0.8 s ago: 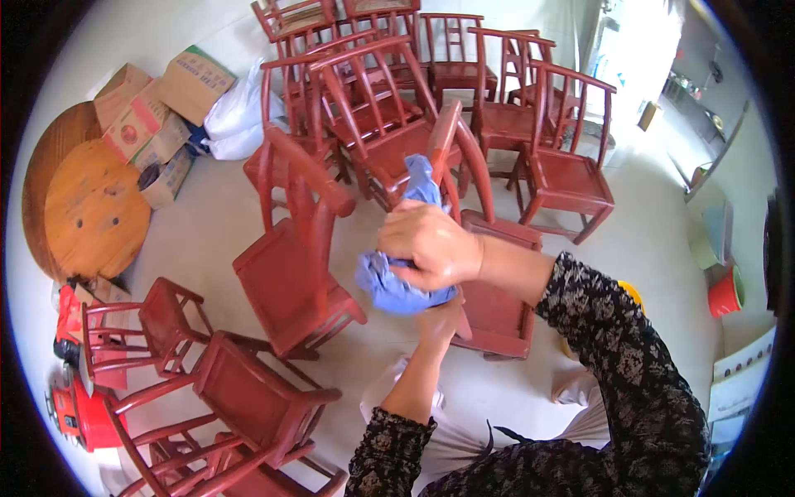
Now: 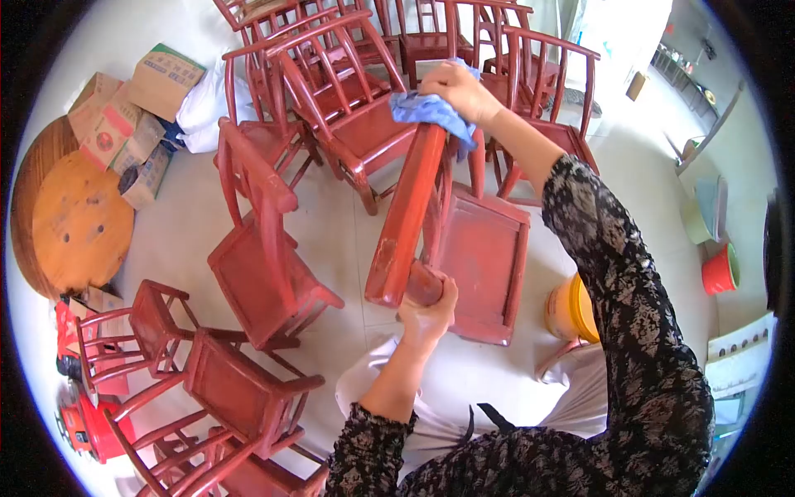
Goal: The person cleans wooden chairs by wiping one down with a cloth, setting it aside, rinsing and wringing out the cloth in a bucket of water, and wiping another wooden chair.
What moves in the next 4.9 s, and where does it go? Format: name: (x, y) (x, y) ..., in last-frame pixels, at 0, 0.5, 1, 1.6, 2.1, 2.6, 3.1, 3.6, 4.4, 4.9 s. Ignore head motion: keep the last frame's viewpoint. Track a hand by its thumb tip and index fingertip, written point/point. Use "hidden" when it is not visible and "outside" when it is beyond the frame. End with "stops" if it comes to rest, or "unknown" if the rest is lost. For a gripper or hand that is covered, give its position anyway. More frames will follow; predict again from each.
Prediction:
blue cloth: (435, 112) (396, 294) (438, 272) (502, 199) (440, 314) (434, 314) (469, 334) (440, 155) (425, 210) (452, 200)
red wooden chair: (457, 242) (479, 256) (494, 240) (484, 275) (487, 242) (471, 249) (479, 249) stops
left hand: (450, 277)/(441, 280) (469, 272)/(454, 259) (475, 274)/(468, 265) (480, 301)/(474, 289) (463, 311)/(467, 279) (408, 291)/(405, 250) (431, 259)/(423, 261) (440, 274)/(424, 267) (451, 286)/(437, 277) (452, 287)/(439, 276)
right hand: (425, 99)/(416, 96) (373, 309)/(384, 282) (428, 315)/(434, 282) (528, 159)/(500, 163) (443, 300)/(468, 248) (445, 313)/(459, 285) (477, 341)/(472, 322) (451, 187)/(453, 146) (422, 224)/(435, 192) (464, 215)/(458, 179)

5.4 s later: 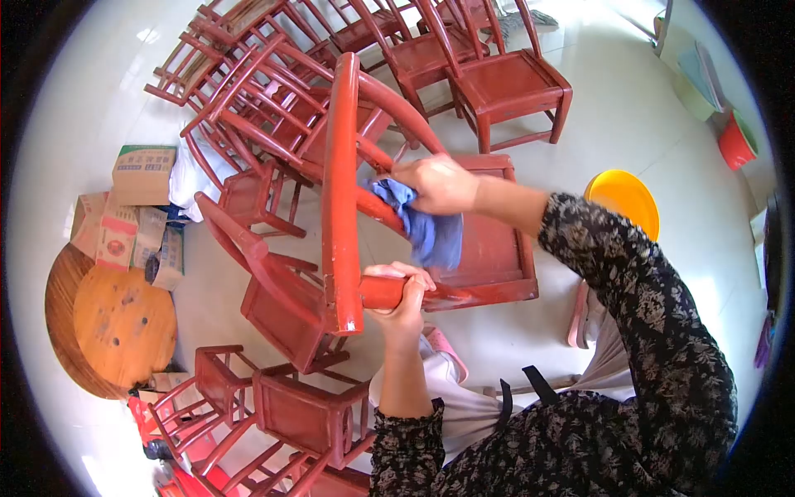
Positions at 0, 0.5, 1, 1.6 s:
blue cloth: (422, 224) (422, 218) (368, 144) (374, 180)
left hand: (419, 278)/(395, 272) (414, 274)/(392, 270) (427, 282)/(405, 275) (403, 293)/(385, 287)
right hand: (413, 196)/(384, 182) (415, 216)/(397, 204) (359, 172)/(358, 154) (363, 189)/(352, 177)

